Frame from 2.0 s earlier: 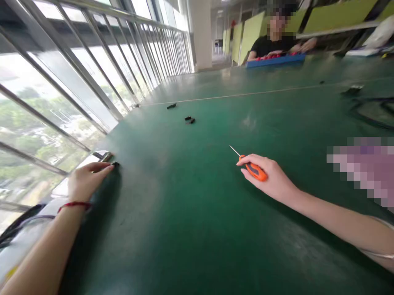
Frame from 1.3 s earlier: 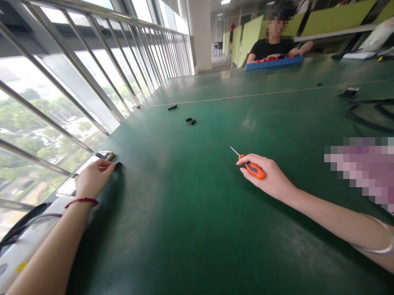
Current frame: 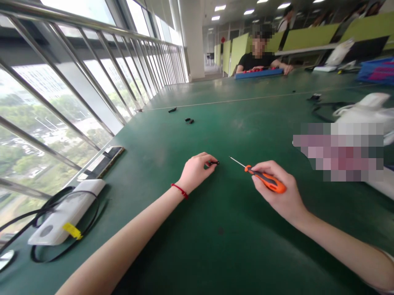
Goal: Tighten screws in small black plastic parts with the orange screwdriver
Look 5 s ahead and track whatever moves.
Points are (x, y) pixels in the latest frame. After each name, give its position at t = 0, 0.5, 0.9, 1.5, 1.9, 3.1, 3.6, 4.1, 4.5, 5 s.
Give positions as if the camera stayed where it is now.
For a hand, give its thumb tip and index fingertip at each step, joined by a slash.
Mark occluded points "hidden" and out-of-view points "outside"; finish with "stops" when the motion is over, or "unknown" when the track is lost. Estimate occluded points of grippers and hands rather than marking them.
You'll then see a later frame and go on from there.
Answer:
left hand: (214, 165)/(217, 164) (220, 164)/(225, 162) stops
right hand: (252, 177)/(253, 174) (256, 173)/(256, 174) (253, 174)/(253, 175) (255, 174)/(254, 175) (255, 174)/(253, 175) (255, 175)/(255, 171) (256, 174)/(259, 165) stops

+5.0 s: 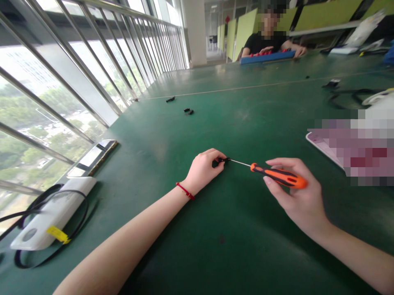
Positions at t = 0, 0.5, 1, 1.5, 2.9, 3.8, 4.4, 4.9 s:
right hand: (264, 178)/(268, 167) (263, 179)/(269, 164) (262, 180)/(263, 174) (264, 180)/(271, 164) (264, 180)/(268, 162) (261, 181)/(262, 173) (262, 181)/(267, 166) (259, 180)/(262, 174)

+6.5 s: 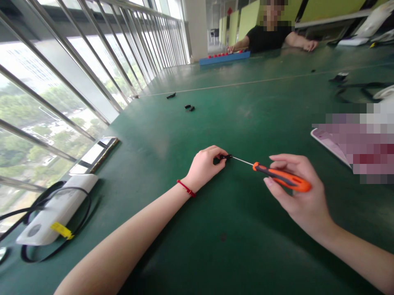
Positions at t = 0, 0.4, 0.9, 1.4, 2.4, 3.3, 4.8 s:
right hand: (266, 178)/(272, 162) (267, 178)/(272, 161) (264, 177)/(265, 170) (267, 178)/(274, 163) (265, 177)/(266, 168) (265, 179)/(269, 163) (262, 178)/(266, 168)

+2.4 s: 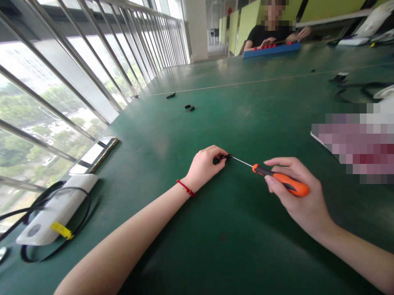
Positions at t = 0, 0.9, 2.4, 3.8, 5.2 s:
right hand: (264, 177)/(266, 168) (264, 178)/(269, 163) (262, 178)/(266, 168) (267, 176)/(263, 172) (268, 178)/(262, 175)

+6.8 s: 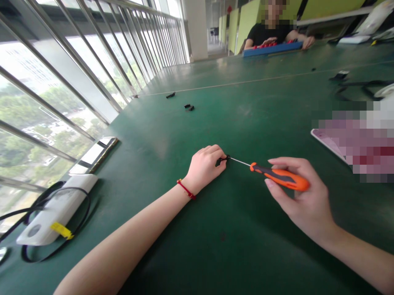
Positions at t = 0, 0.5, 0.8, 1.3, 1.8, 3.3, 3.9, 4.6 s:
small black plastic part: (222, 159) (222, 159) (222, 159) (222, 159) (222, 159) (215, 151) (211, 150) (213, 152)
right hand: (266, 179)/(270, 166) (264, 182)/(266, 166) (265, 182)/(269, 165) (261, 184)/(261, 171) (263, 181)/(264, 171) (262, 179)/(259, 174) stops

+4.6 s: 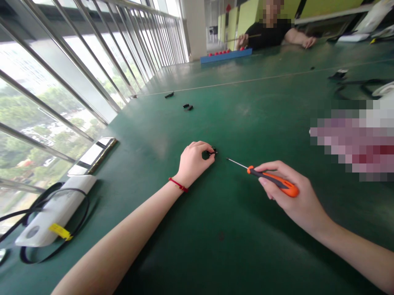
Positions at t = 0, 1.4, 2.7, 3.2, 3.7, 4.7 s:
small black plastic part: (211, 152) (118, 153) stops
left hand: (213, 155)/(215, 155) (112, 152)/(109, 150) (116, 155)/(114, 154) stops

